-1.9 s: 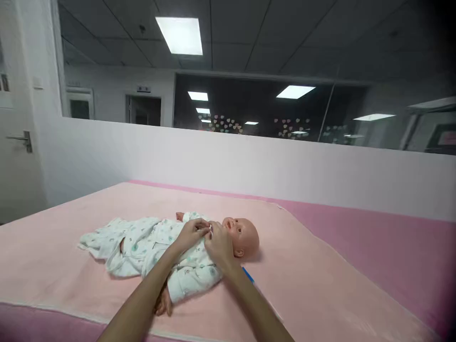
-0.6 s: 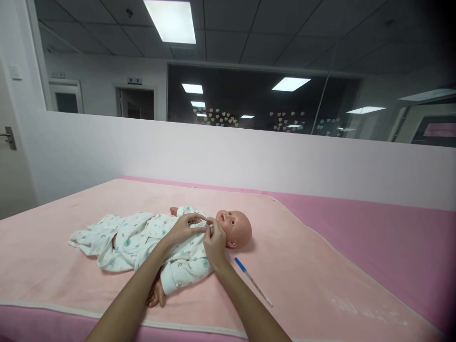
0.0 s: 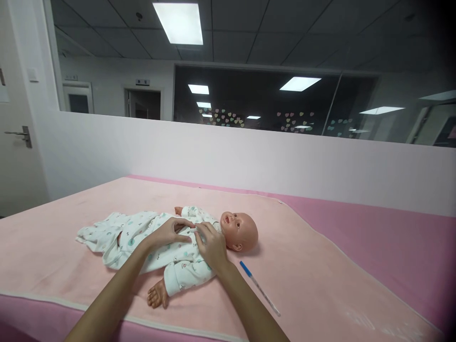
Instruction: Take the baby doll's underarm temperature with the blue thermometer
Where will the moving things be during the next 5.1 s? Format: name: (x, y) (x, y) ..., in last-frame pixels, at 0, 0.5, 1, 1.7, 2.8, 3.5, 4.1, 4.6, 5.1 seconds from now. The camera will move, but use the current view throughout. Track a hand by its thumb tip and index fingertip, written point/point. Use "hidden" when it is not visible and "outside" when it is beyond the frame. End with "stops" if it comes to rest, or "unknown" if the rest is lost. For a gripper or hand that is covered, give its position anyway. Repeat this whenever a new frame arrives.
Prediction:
left hand: (191, 241)/(197, 227) (190, 236)/(190, 229) (191, 236)/(189, 234) (188, 227)/(191, 228) (168, 239)/(173, 234) (169, 235)/(173, 233) (169, 230)/(172, 233) (168, 227)/(173, 228) (172, 236)/(174, 234)
right hand: (199, 231)/(193, 226) (200, 229)/(196, 230) (199, 228)/(196, 229) (194, 233)/(191, 235) (177, 231)/(175, 232) (176, 231)/(175, 231) (172, 232)/(175, 225) (172, 236)/(173, 230) (237, 263)/(237, 255)

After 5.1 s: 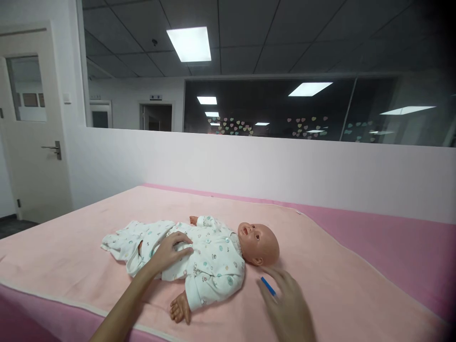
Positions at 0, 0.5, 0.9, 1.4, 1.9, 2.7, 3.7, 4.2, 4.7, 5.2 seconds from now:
blue-capped thermometer: (275, 296) (300, 291) (241, 235) (252, 220) (228, 267) (267, 295) (273, 306) stops
left hand: (191, 248)/(193, 246) (204, 224)/(205, 216) (229, 234)/(233, 231) (197, 213)/(209, 211) (210, 219)/(214, 220) (227, 242)/(232, 242) (216, 230)/(220, 230) (213, 246)/(215, 243) (209, 242)/(209, 241) (210, 242)/(209, 243)
right hand: (261, 281)/(259, 272) (302, 289)/(295, 292) (249, 233)/(244, 236) (280, 199)/(267, 221) (252, 258)/(249, 240) (263, 287)/(259, 292) (227, 239)/(222, 234) (227, 238)/(219, 235) (216, 245)/(208, 242) (214, 243)/(208, 244)

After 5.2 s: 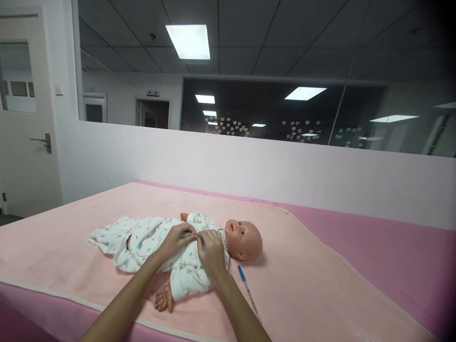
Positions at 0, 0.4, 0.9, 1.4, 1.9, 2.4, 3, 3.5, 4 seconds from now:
left hand: (197, 235)/(196, 236) (197, 236)/(196, 235) (192, 236)/(189, 238) (178, 238)/(179, 236) (180, 237)/(179, 234) (180, 239)/(179, 239) (180, 243)/(180, 241) (177, 235)/(180, 237) (217, 219)/(220, 219)
right hand: (201, 237)/(195, 238) (201, 235)/(196, 237) (204, 234)/(198, 236) (205, 233)/(200, 235) (205, 234)/(199, 235) (205, 234)/(199, 235) (205, 234)/(199, 235) (205, 235)/(200, 236) (207, 238)/(205, 242)

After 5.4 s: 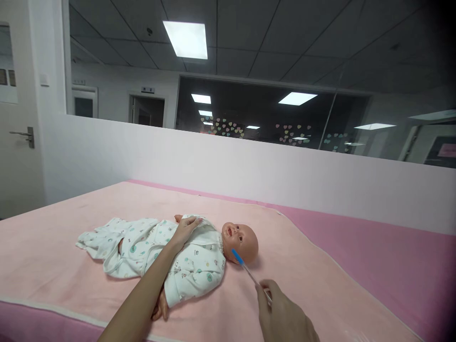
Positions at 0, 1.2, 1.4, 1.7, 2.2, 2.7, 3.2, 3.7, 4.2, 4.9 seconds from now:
left hand: (202, 218)/(205, 225) (197, 219)/(200, 220) (191, 220)/(197, 218) (194, 228)/(197, 221) (202, 233)/(202, 221) (195, 225)/(199, 221) (198, 231)/(201, 222) (199, 234)/(201, 221) stops
right hand: (261, 287)/(257, 298) (208, 231)/(202, 233) (209, 231)/(203, 233) (210, 235)/(205, 235) (238, 215)/(234, 214) (241, 224)/(239, 230) (241, 226)/(234, 221) (239, 228)/(233, 224) (238, 229)/(233, 225) (243, 222)/(237, 227)

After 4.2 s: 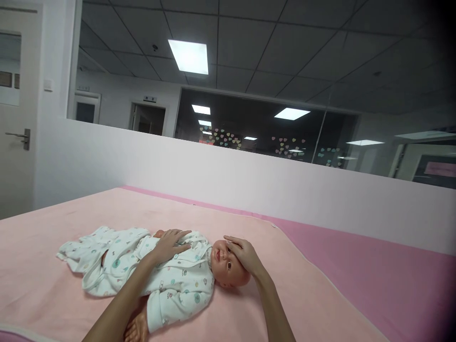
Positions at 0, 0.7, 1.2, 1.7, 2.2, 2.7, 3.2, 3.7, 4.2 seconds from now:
blue-capped thermometer: hidden hidden hidden hidden hidden (206, 239) (197, 239) (223, 254) hidden
left hand: (190, 246)/(192, 232) (191, 244)/(192, 231) (191, 245)/(192, 245) (191, 237)/(194, 242) (190, 234)/(187, 247) (189, 239)/(195, 238) (180, 234)/(183, 234) (194, 251)/(197, 243) (203, 265)/(204, 253)
right hand: (229, 242)/(224, 237) (234, 235)/(229, 240) (195, 256)/(190, 259) (193, 244)/(190, 244) (196, 242)/(191, 244) (227, 232)/(225, 227) (211, 242)/(209, 237) (244, 260)/(251, 253) unknown

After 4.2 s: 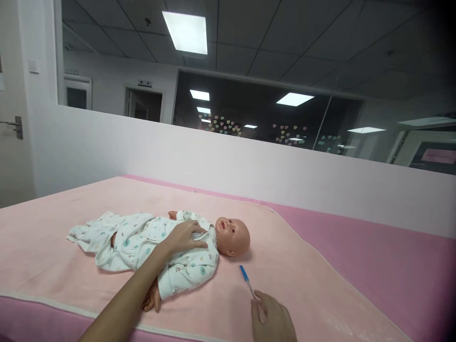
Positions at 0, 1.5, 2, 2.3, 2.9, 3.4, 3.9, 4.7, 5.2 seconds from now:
left hand: (208, 244)/(208, 234) (204, 235)/(202, 236) (202, 235)/(202, 235) (203, 233)/(204, 234) (185, 217)/(190, 215) (189, 239)/(191, 233) (186, 238)/(191, 236) (187, 237)/(192, 234) (187, 239)/(189, 238)

